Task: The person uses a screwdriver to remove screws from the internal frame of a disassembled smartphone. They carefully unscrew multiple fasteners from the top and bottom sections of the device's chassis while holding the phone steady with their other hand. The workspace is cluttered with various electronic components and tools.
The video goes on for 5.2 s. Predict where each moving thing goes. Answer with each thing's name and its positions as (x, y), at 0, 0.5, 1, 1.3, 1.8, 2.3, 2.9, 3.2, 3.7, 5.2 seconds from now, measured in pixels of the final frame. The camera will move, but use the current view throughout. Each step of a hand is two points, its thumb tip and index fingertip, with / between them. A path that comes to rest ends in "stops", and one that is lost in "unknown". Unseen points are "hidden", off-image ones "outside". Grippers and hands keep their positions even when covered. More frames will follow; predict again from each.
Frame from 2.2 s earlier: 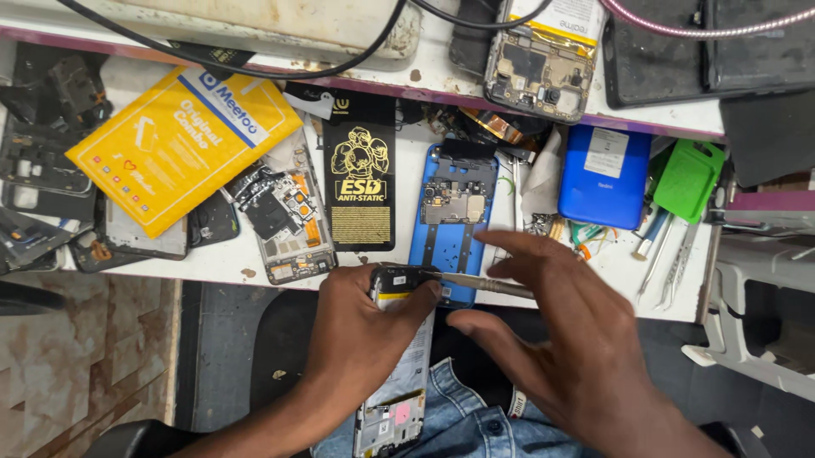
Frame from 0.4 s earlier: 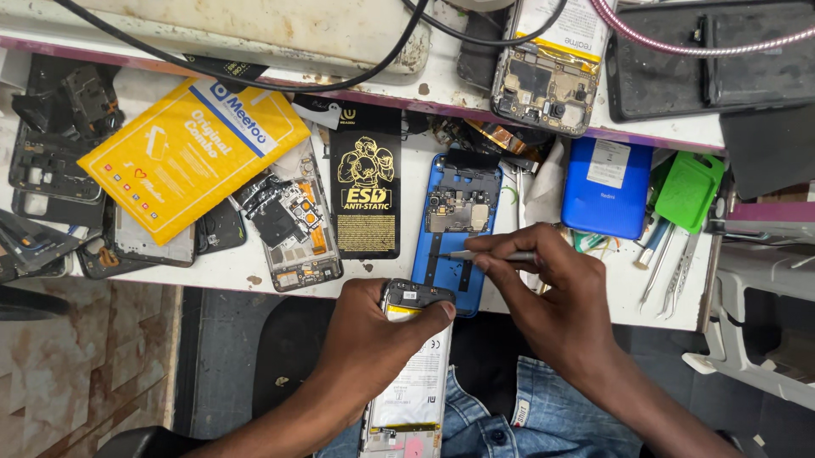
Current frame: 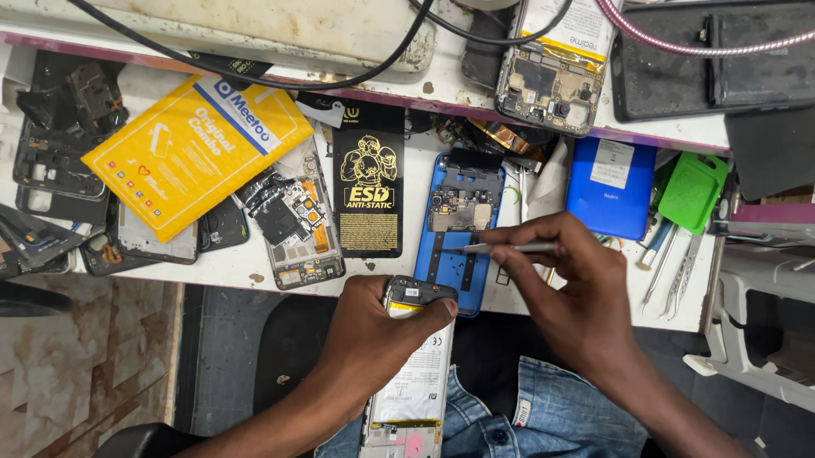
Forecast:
silver screwdriver with red cap: (522, 248) (544, 260) (534, 264) (534, 262) (537, 269) (512, 309) (512, 299) (515, 298) (562, 285) (520, 272)
left hand: (451, 306)/(455, 305) (466, 313)/(463, 314) (466, 315)/(463, 318) (467, 316)/(462, 320) (462, 315)/(463, 312) (454, 311)/(459, 305) (456, 312)/(456, 311) (459, 312)/(460, 307) (459, 315)/(459, 304) (471, 317)/(471, 313)
right hand: (500, 255)/(512, 242) (538, 264)/(554, 244) (530, 268)/(544, 245) (531, 264)/(544, 242) (531, 274)/(547, 254) (487, 325)/(502, 286) (491, 331)/(504, 273) (494, 330)/(512, 271) (521, 288)/(553, 260) (526, 273)/(534, 252)

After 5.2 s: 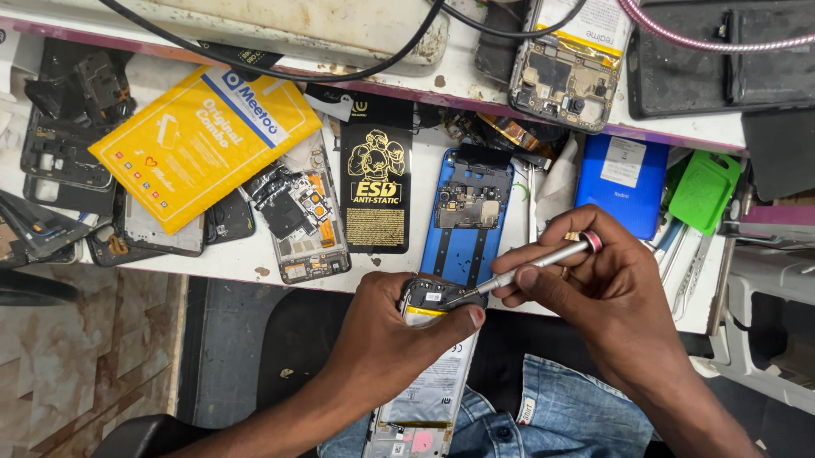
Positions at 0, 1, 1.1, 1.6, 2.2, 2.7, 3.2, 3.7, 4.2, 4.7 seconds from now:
opened smartphone chassis with white battery: (428, 374) (427, 373) (428, 374) (429, 372) (440, 372) (443, 374) (444, 372) (446, 369) (446, 369) (444, 362)
silver screwdriver with red cap: (526, 270) (526, 267) (526, 268) (526, 267) (544, 259) (579, 278) (566, 308) (577, 324) (562, 333) (551, 306)
left hand: (476, 314)/(476, 310) (476, 315)/(473, 318) (477, 317)/(472, 319) (477, 315)/(473, 315) (455, 304)/(466, 318) (458, 312)/(475, 319) (458, 308)/(469, 320) (458, 310)/(476, 313) (461, 311)/(484, 301) (457, 310)/(469, 295)
right hand: (532, 270)/(540, 250) (530, 267)/(539, 244) (531, 266)/(540, 246) (530, 266)/(542, 244) (542, 265)/(560, 238) (568, 286)/(602, 250) (545, 313)/(584, 292) (538, 311)/(597, 299) (516, 333)/(566, 308) (516, 319)/(548, 280)

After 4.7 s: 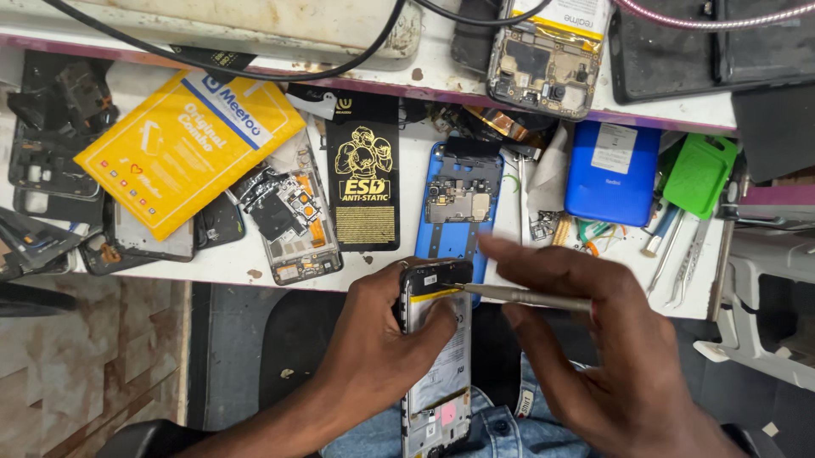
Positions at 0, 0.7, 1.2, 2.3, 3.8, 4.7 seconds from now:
opened smartphone chassis with white battery: (437, 359) (437, 369) (417, 362) (428, 358) (428, 361) (434, 360)
silver screwdriver with red cap: (539, 299) (529, 306) (561, 242) (570, 246) (570, 261) (546, 304)
left hand: (448, 307)/(460, 290) (452, 320)/(463, 312) (434, 306)/(442, 299) (443, 299)/(452, 293) (444, 299)/(459, 296) (451, 309)/(459, 303)
right hand: (504, 313)/(535, 272) (505, 321)/(520, 285) (539, 247)/(573, 234) (562, 248)/(587, 231) (557, 269)/(591, 237) (500, 308)/(527, 264)

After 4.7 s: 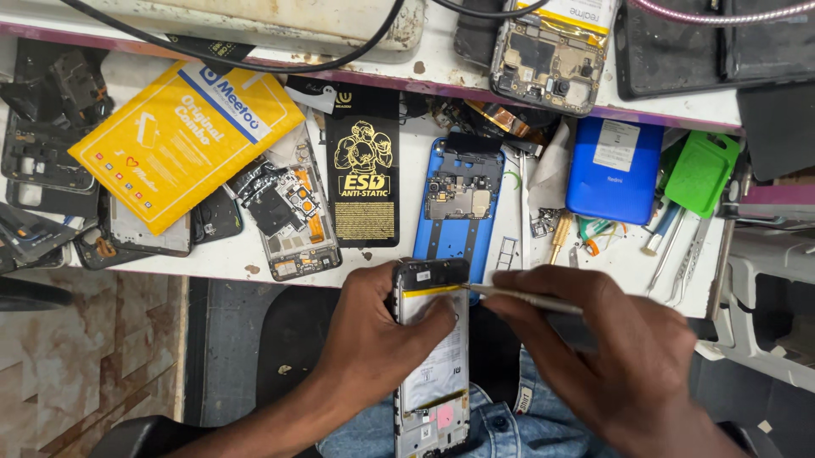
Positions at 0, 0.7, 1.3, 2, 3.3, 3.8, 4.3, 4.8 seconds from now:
opened smartphone chassis with white battery: (432, 358) (431, 378) (429, 377) (421, 366) (434, 365) (436, 370) (437, 376) (450, 402)
silver screwdriver with red cap: (545, 302) (537, 316) (535, 245) (550, 239) (524, 263) (512, 313) (517, 313) (526, 349)
left hand: (449, 306)/(457, 300) (447, 325)/(459, 316) (451, 329)/(447, 338) (442, 315)/(445, 316) (459, 323)/(461, 327) (454, 316)/(466, 305) (450, 325)/(458, 314) (473, 366)/(480, 356)
right hand: (498, 305)/(526, 261) (490, 324)/(508, 296) (514, 253)/(527, 236) (542, 246)/(560, 226) (529, 258)/(536, 236) (490, 323)/(524, 304) (483, 347)/(518, 301) (508, 368)/(522, 334)

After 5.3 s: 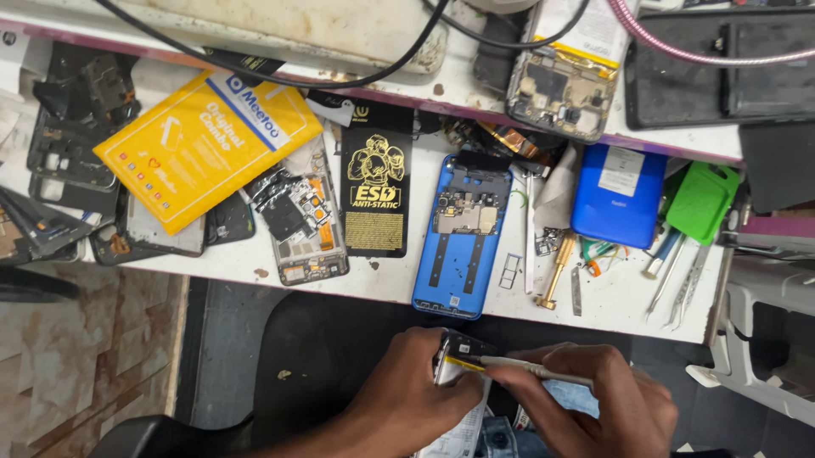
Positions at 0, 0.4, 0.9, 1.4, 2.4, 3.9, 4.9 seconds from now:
opened smartphone chassis with white battery: (452, 415) (457, 415) (449, 410) (444, 393) (445, 397) stops
silver screwdriver with red cap: (541, 370) (546, 368) (531, 358) (543, 291) (550, 304) (543, 303) (530, 353)
left hand: (480, 380)/(483, 370) (480, 383)/(483, 375) (472, 367)/(474, 359) (461, 345)/(463, 346) (469, 355)/(468, 352) (474, 362)/(478, 352) (471, 363)/(465, 355)
right hand: (503, 363)/(545, 349) (504, 360)/(557, 338) (513, 359)/(548, 352) (536, 298)/(543, 295) (556, 304)/(568, 301) (555, 290)/(555, 290) (495, 372)/(543, 343)

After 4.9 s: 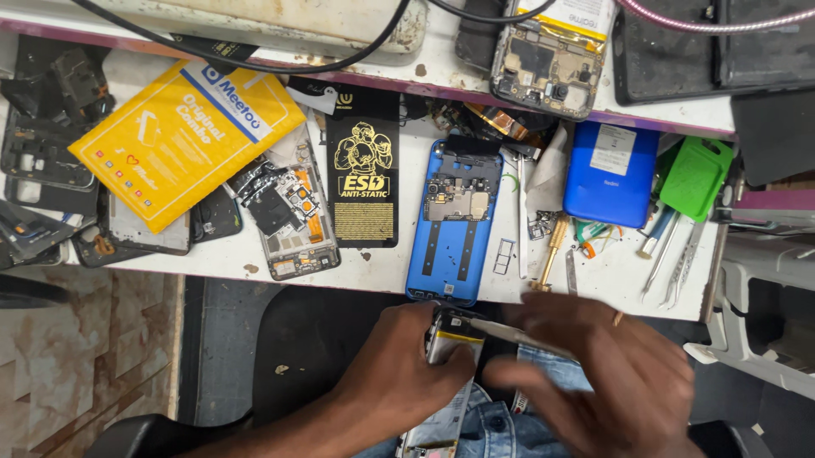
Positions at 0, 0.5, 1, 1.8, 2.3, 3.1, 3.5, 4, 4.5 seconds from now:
opened smartphone chassis with white battery: (441, 388) (448, 392) (439, 393) (451, 389) (436, 380) (386, 280) (386, 260) (369, 257) (395, 272)
silver screwdriver with red cap: (525, 337) (536, 328) (533, 319) (595, 291) (574, 312) hidden hidden (554, 196) (606, 226)
phone motherboard: (457, 198) (457, 198) (457, 198) (457, 198) (457, 198) (457, 198) (451, 200) (473, 207) (512, 205)
left hand: (467, 349)/(461, 342) (469, 351)/(465, 348) (467, 348)/(466, 338) (480, 364)/(477, 353) (472, 347)/(466, 311) (408, 264)/(409, 239) (408, 232)/(400, 209) (393, 230)/(392, 203) (410, 239)/(413, 222)
right hand: (490, 358)/(538, 326) (520, 343)/(535, 300) (496, 365)/(542, 289) (598, 276)/(612, 263) (521, 348)/(515, 311) (483, 239)/(503, 212) (461, 223)/(479, 185) (505, 209)/(510, 199) (526, 222)/(532, 204)

